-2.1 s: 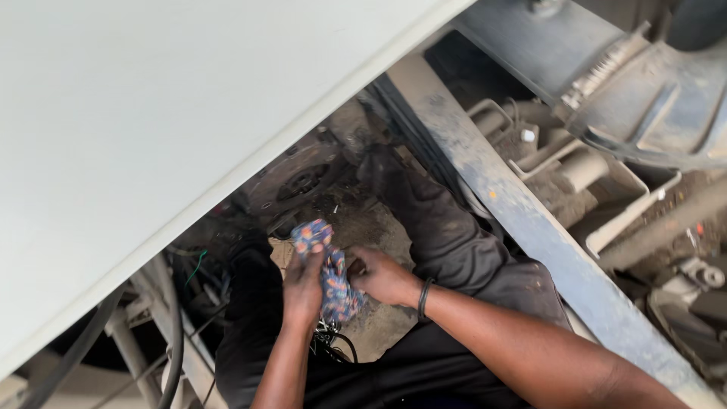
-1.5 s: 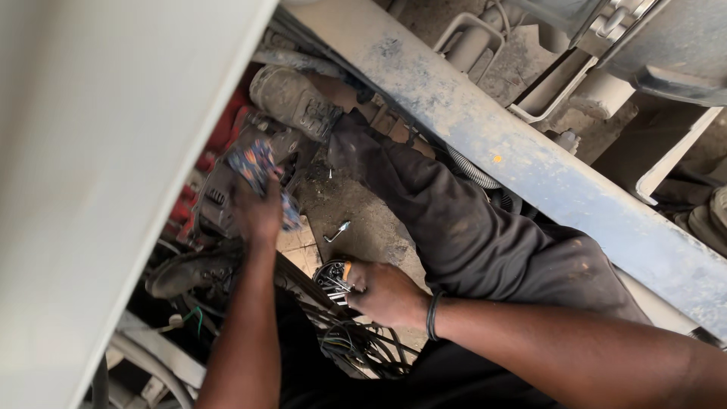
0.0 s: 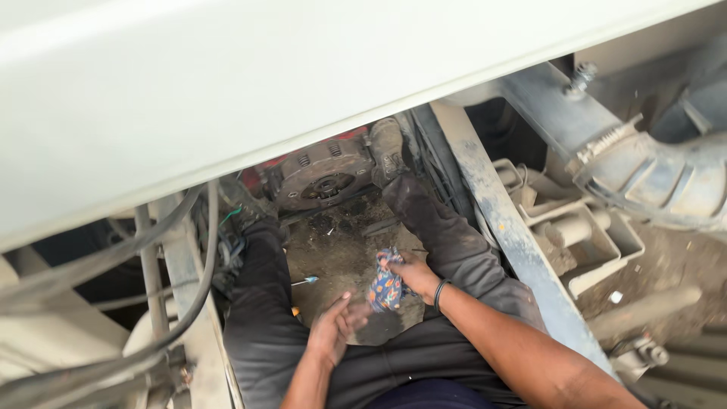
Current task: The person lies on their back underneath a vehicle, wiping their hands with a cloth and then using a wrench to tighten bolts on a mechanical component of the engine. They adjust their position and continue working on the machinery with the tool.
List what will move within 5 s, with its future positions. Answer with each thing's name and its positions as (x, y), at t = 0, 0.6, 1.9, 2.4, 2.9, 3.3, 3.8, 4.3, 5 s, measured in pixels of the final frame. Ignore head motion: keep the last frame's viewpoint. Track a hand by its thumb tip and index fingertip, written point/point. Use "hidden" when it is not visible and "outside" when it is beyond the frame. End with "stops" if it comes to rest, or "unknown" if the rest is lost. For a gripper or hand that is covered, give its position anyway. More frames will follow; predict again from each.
blue and orange patterned cloth: (386, 284) (363, 263) (317, 332) (336, 383) (324, 370) outside (245, 385) (243, 379) (247, 369)
left hand: (347, 295)/(357, 290) (368, 256)/(383, 261) (331, 354)/(305, 331) (339, 406)/(321, 368) (335, 384)/(313, 356) outside (266, 383)/(229, 388) (264, 376)/(228, 381) (268, 366)/(235, 368)
right hand: (385, 262)/(382, 260) (350, 290)/(350, 239) (395, 294)/(401, 279) (466, 228)/(467, 225) (487, 313)/(496, 304) (413, 288)/(413, 264) (402, 295)/(407, 280) (408, 303)/(411, 285) (415, 294)/(419, 279)

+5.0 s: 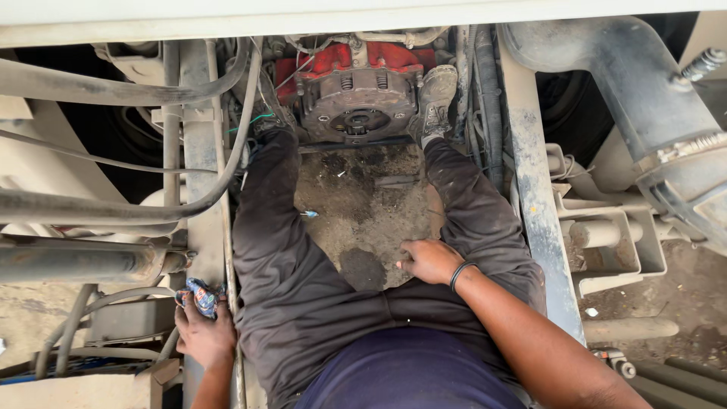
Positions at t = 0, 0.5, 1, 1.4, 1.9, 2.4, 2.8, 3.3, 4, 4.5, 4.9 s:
blue and orange patterned cloth: (201, 298) (202, 303) (192, 307) (192, 301) (205, 301) (207, 292) (199, 288) (204, 286) (208, 282) stops
left hand: (224, 300)/(188, 293) (222, 303)/(186, 298) (211, 301)/(179, 307) (214, 302)/(179, 303) (227, 298)/(194, 299) (230, 291)/(193, 291) (216, 283)/(190, 294) (216, 285)/(193, 295) (219, 281)/(190, 290) stops
right hand: (399, 265)/(405, 252) (395, 273)/(401, 260) (381, 291)/(388, 276) (381, 296)/(386, 280) (385, 277)/(388, 264) (384, 247)/(388, 242) (380, 245)/(384, 246) (376, 242)/(380, 245) (403, 277)/(399, 274) (421, 300)/(406, 306) (403, 300)/(398, 299)

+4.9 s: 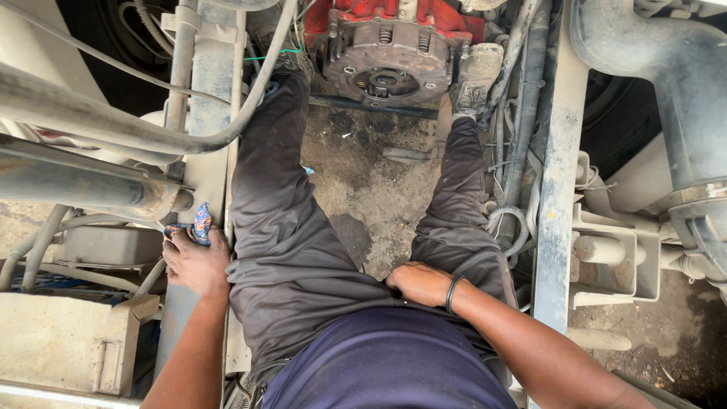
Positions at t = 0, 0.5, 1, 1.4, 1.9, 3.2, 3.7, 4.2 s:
blue and orange patterned cloth: (200, 225) (200, 226) (195, 228) (193, 226) (194, 226) (239, 245) (238, 242) (233, 238)
left hand: (214, 230)/(178, 231) (213, 230)/(177, 232) (209, 231)/(176, 232) (207, 230)/(170, 232) (208, 231)/(174, 234) (252, 256)/(218, 247) (251, 252)/(213, 244) (245, 248)/(206, 241)
right hand: (403, 292)/(397, 290) (419, 311)/(405, 307) (404, 286)/(400, 280) (411, 301)/(403, 294) (403, 292)/(398, 289) (337, 255)/(344, 253) unknown

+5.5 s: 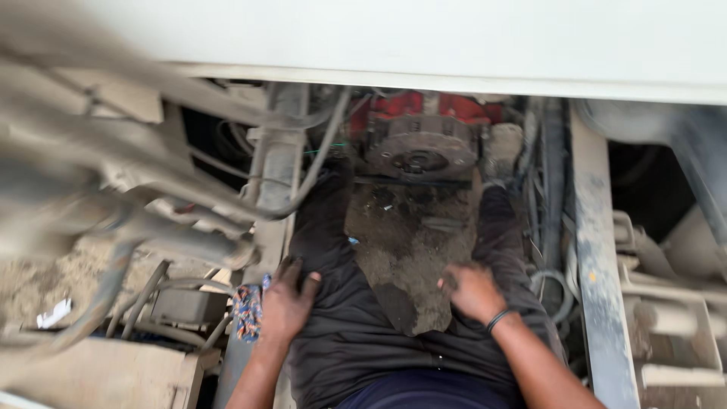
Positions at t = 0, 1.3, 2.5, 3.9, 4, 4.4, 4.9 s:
left hand: (313, 278)/(290, 260) (337, 260)/(329, 248) (333, 258)/(328, 246) (361, 248)/(350, 259) (357, 262)/(344, 273) (314, 283)/(311, 285) (287, 259)/(286, 256)
right hand: (441, 283)/(448, 276) (537, 298)/(545, 298) (544, 296)/(562, 302) (499, 268)/(503, 268) (504, 271)/(508, 267) (512, 271)/(510, 273) (531, 292)/(536, 300)

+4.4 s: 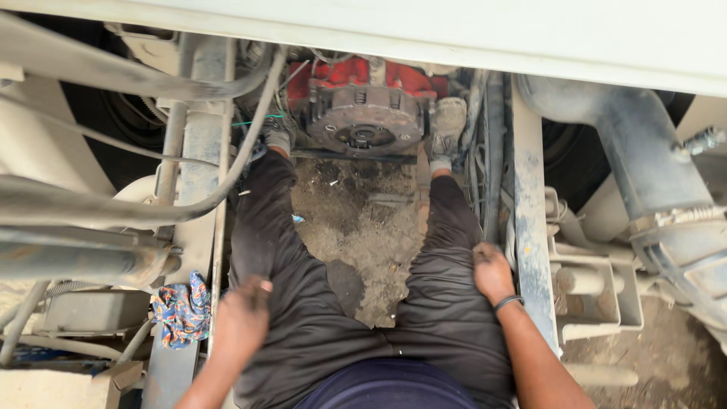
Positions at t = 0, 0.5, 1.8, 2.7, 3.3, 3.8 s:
left hand: (265, 281)/(262, 283) (231, 255)/(230, 251) (379, 304)/(375, 291) (315, 229)/(291, 200) (314, 225)/(295, 190) (383, 256)/(371, 231)
right hand: (477, 248)/(476, 249) (498, 273)/(503, 280) (508, 257)/(515, 248) (448, 241)/(470, 211) (461, 233)/(475, 204) (388, 247)/(393, 230)

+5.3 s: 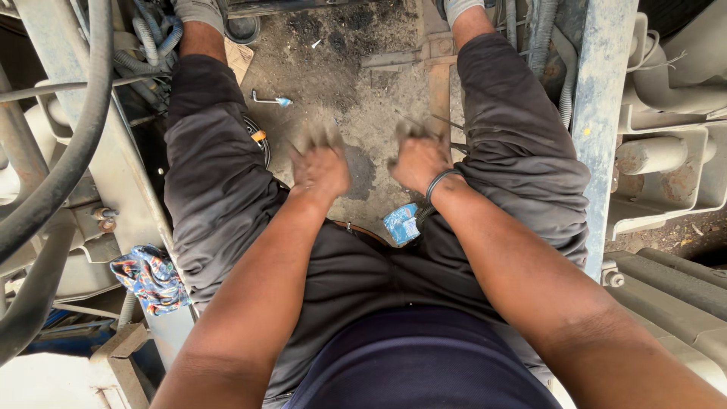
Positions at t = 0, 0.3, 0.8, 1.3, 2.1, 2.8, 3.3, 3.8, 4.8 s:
left hand: (339, 170)/(330, 138) (362, 158)/(365, 157) (364, 142)/(319, 85) (363, 137)/(318, 120) (367, 152)/(349, 89) (351, 152)/(339, 143) (351, 156)/(337, 148) (345, 139)/(336, 137) (366, 141)/(351, 136)
right hand: (391, 167)/(404, 132) (382, 146)/(374, 150) (396, 149)/(413, 108) (387, 118)/(392, 132) (376, 144)/(398, 97) (386, 151)/(398, 139) (397, 145)/(405, 141) (446, 94)/(441, 96) (415, 84)/(412, 97)

